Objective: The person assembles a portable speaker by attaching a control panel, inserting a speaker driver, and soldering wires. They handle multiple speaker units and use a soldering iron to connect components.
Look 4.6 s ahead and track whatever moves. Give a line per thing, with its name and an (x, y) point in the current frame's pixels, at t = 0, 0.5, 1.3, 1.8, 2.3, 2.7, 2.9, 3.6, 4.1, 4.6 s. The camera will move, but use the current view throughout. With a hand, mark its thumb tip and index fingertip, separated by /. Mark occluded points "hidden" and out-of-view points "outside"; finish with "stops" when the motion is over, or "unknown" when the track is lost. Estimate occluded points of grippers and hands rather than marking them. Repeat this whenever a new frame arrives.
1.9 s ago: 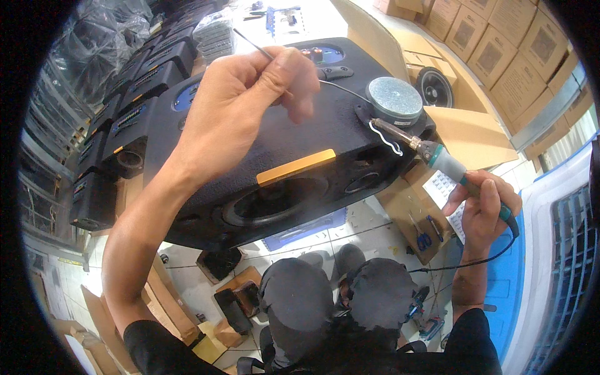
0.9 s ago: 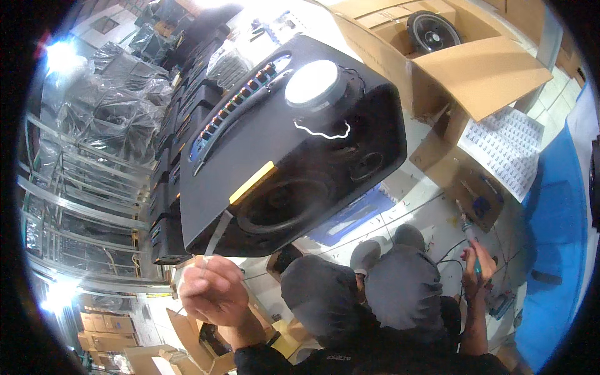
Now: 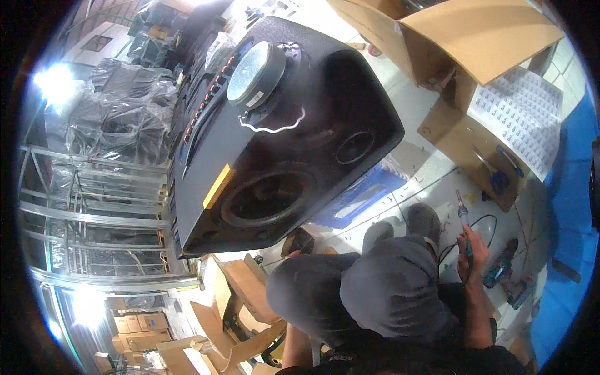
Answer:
soldering iron with teal handle: (466, 231) (468, 229) (458, 179) hidden hidden hidden (441, 191) stops
small round speaker driver with silver magnet: (257, 77) (257, 77) (257, 77) (257, 77) (257, 77) (257, 77) (257, 77) (273, 70) (287, 59) (283, 66)
left hand: (276, 253)/(289, 253) (298, 242)/(313, 245) (321, 242)/(334, 249) (338, 243)/(349, 237) (319, 265)/(327, 268) (333, 261)/(335, 260) (327, 271)/(328, 270) (304, 251)/(307, 242) (306, 250)/(312, 243) (239, 250)/(230, 232)
right hand: (460, 237)/(465, 227) (462, 235)/(469, 221) (455, 194)/(451, 185) (476, 196)/(463, 178) (469, 201)/(460, 186) (447, 207)/(448, 194) (436, 188)/(433, 176) (265, 82)/(239, 45) (290, 85)/(266, 50) (306, 27)/(319, 16)

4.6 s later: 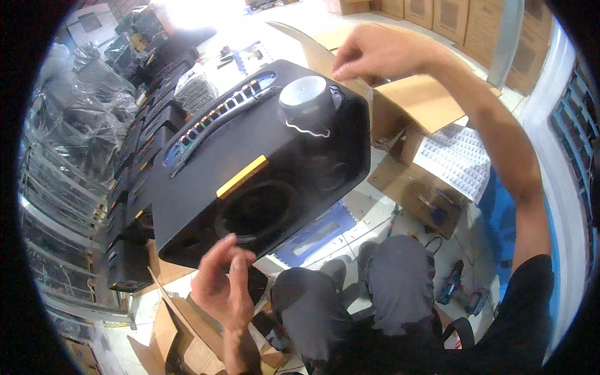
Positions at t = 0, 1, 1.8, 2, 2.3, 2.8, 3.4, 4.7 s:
small round speaker driver with silver magnet: (306, 100) (326, 119) (331, 158) (332, 158) (330, 153) (328, 153) (328, 159) (323, 152)
left hand: (238, 252)/(229, 232) (334, 139)/(323, 88) (325, 181)/(337, 145) (326, 179)/(336, 146) (325, 167)/(332, 143) (316, 161)/(314, 138) (318, 169)/(319, 143) (329, 159)/(313, 134)
right hand: (337, 78)/(340, 72) (366, 113)/(359, 106) (356, 141)/(351, 136) (356, 140)/(352, 135) (354, 154)/(354, 145) (347, 157)/(349, 147) (345, 156)/(346, 145) (339, 155)/(342, 141)

